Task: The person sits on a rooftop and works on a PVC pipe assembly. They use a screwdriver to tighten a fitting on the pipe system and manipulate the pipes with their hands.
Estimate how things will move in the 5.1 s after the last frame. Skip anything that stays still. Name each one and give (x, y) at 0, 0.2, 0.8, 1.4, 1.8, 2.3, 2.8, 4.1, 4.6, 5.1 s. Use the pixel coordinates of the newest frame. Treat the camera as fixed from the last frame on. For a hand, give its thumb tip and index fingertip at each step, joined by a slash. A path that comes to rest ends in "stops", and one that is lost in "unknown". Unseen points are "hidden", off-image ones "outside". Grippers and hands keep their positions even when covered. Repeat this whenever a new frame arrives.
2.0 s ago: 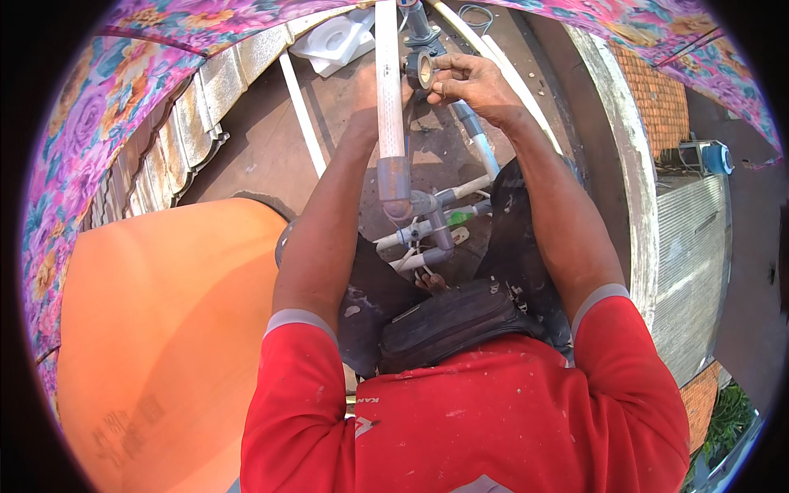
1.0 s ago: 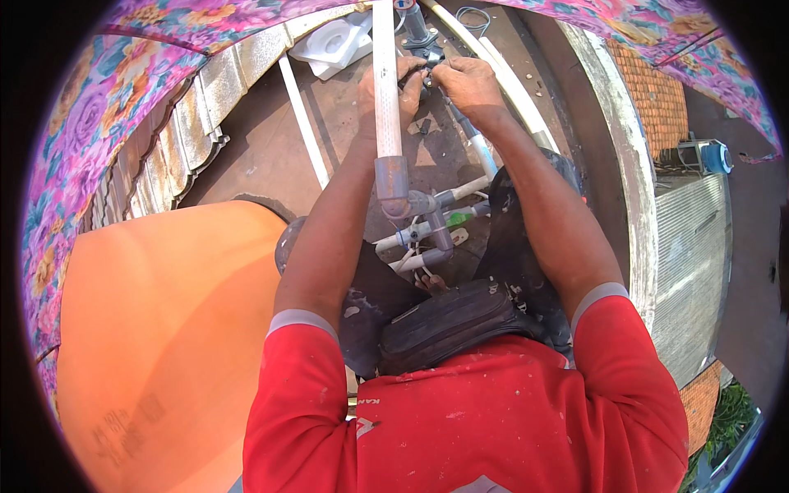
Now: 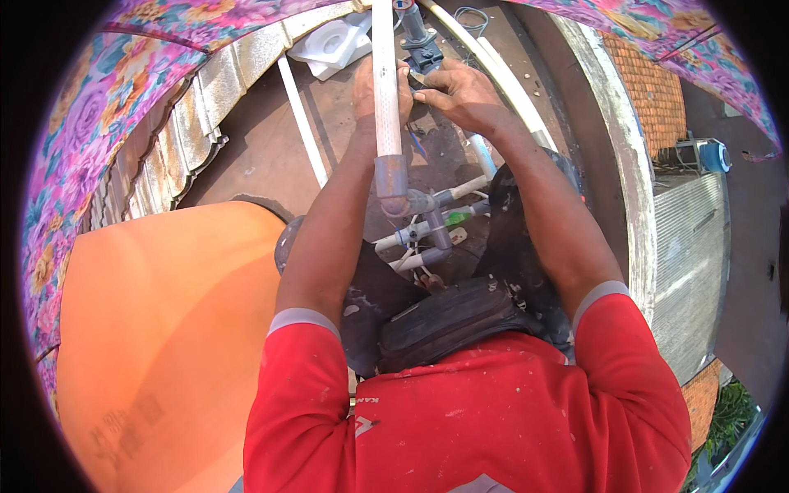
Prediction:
thin electrical cable: (411, 99) (407, 83) (406, 89) (429, 80) (420, 74) (405, 80) (409, 64) (413, 74) (428, 76) (422, 74)
left hand: (405, 72)/(402, 67) (405, 72)/(403, 70) (410, 70)/(414, 67) (417, 73)/(404, 68) (416, 80)/(407, 66) (405, 73)/(400, 75) (405, 69)/(407, 72) (397, 60)/(406, 67) (424, 65)/(420, 60) (417, 58)/(415, 60)
right hand: (417, 96)/(424, 82) (419, 93)/(423, 84) (425, 66)/(418, 68) (425, 65)/(429, 79) (421, 64)/(425, 77) (414, 82)/(414, 71) (424, 70)/(417, 63) (425, 64)/(425, 72) (430, 54)/(432, 63) (426, 64)/(424, 57)

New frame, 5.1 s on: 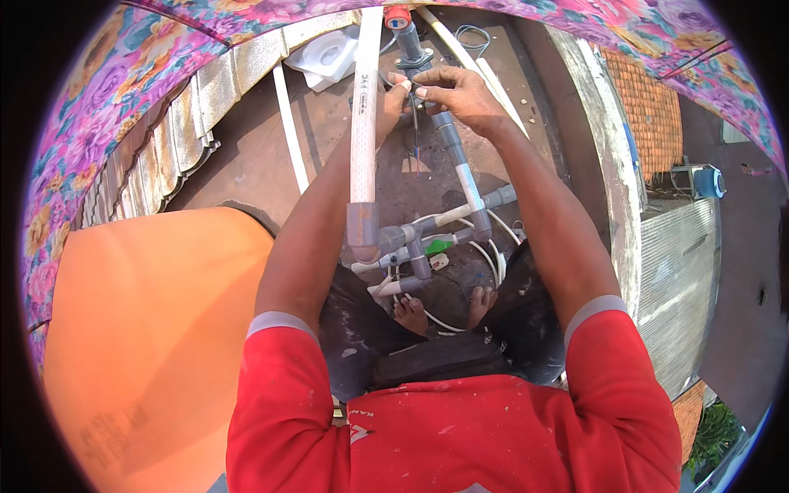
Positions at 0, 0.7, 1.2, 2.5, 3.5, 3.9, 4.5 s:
black electrical tape roll: (415, 94) (425, 96) (414, 86) (437, 94) hidden hidden (482, 160)
thin electrical cable: (413, 99) (403, 104) (412, 110) (421, 101) (406, 103) (386, 86) (408, 117)
left hand: (410, 81)/(408, 83) (407, 85)/(414, 85) (410, 95)/(411, 93) (419, 99)/(416, 97) (412, 99)/(406, 100) (401, 96)/(401, 99) (418, 99)/(422, 102)
right hand: (418, 89)/(417, 80) (427, 81)/(412, 84) (422, 89)/(416, 87) (430, 81)/(426, 91) (415, 105)/(428, 113) (399, 111)/(395, 122) (479, 156)/(489, 149)

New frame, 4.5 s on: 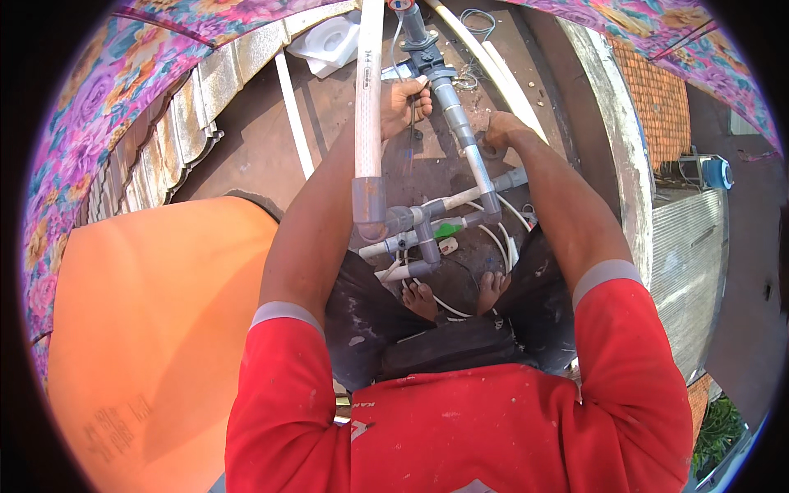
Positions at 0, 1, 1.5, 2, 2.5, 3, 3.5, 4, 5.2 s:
red-handled pliers: (533, 214) (533, 214) (533, 214) (533, 214) (536, 221) (554, 191) (582, 360) (658, 379) (572, 400)
thin electrical cable: (412, 101) (412, 105) (430, 82) (423, 78) (415, 75) (408, 71) (415, 90) (422, 108) (421, 106)
left hand: (421, 82)/(426, 85) (409, 90)/(406, 87) (430, 88)/(428, 84) (444, 83)/(445, 89) (397, 77)/(395, 81) (404, 64)/(405, 75) (390, 68)/(392, 66) (420, 96)/(416, 103) (420, 72)/(423, 92)
right hand: (485, 141)/(495, 134) (430, 126)/(438, 131) (440, 79)/(440, 91) (462, 89)/(456, 89) (549, 203)/(556, 196) (572, 197)/(587, 196) (620, 350)/(605, 340) (683, 383)/(684, 352) (596, 400)/(597, 381)

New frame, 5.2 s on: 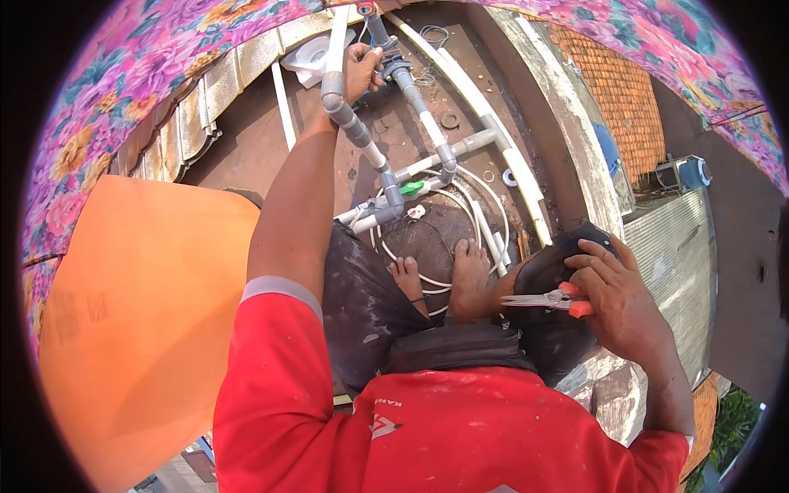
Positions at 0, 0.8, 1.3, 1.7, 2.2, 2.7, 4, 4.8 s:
red-handled pliers: (557, 299) (406, 78) (400, 77) (404, 78) (403, 83) (407, 84) (403, 78) (410, 84)
left hand: (378, 43)/(381, 60) (394, 61)/(393, 68) (388, 63)/(388, 66) (392, 63)/(392, 69) (389, 61)/(392, 68) (392, 60)/(395, 66) (392, 62)/(390, 65) (395, 62)/(396, 68)
right hand: (587, 299)/(579, 270) (405, 94)/(426, 89) (403, 96)/(423, 89) (407, 97)/(422, 90) (401, 100)/(406, 99) (403, 95)/(404, 98) (404, 99)/(415, 94) (405, 92)/(402, 99)

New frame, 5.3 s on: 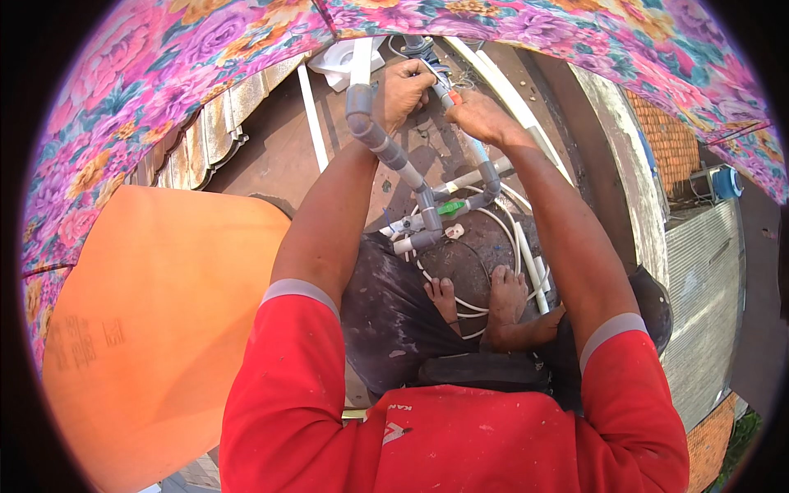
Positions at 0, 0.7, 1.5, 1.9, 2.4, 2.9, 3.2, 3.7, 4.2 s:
red-handled pliers: (450, 91) (456, 103) (452, 62) (487, 64) (455, 95) (453, 91) (452, 100) (483, 75) (479, 70)
thin electrical cable: (427, 68) (428, 74) (436, 70) (437, 69) (429, 68) (425, 64) (416, 61) (417, 72) (437, 82)
right hand: (451, 115)/(456, 114) (454, 105)/(440, 114) (448, 79)/(464, 61) (473, 86)/(481, 83) (455, 115)/(465, 107) (457, 111)/(461, 112) (448, 113)/(450, 117) (462, 83)/(459, 87) (452, 87)/(459, 83)

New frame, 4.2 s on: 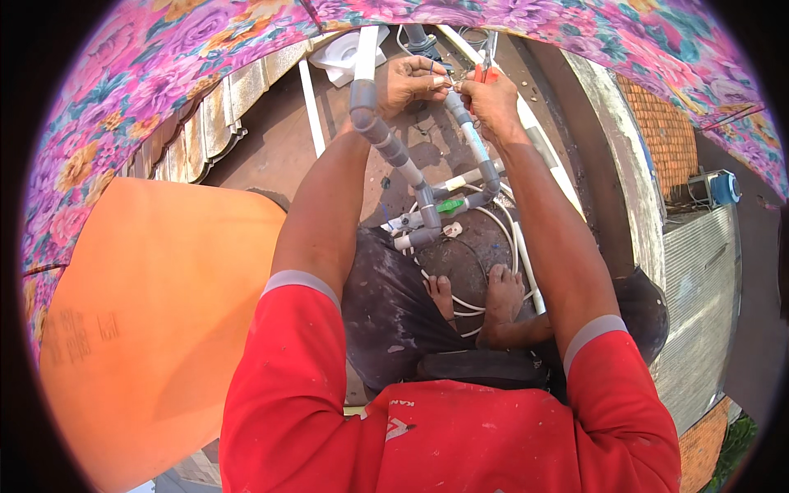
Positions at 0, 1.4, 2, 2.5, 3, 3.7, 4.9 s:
red-handled pliers: (486, 68) (469, 98) (461, 92) (459, 89) (462, 96) (458, 87) (522, 147)
thin electrical cable: (443, 78) (441, 65) (435, 62) (436, 61) (434, 62) (434, 60) (412, 62)
left hand: (442, 73)/(446, 75) (440, 66)/(443, 71) (444, 70)/(446, 76) (444, 70)/(446, 78) (438, 67)/(441, 74) (440, 66)/(441, 77) (414, 61)/(415, 68)
right hand: (458, 84)/(465, 80) (468, 110)/(482, 103) (462, 112)/(467, 110) (463, 104)/(469, 103) (456, 107)/(453, 109) (464, 101)/(470, 105) (516, 153)/(534, 158)

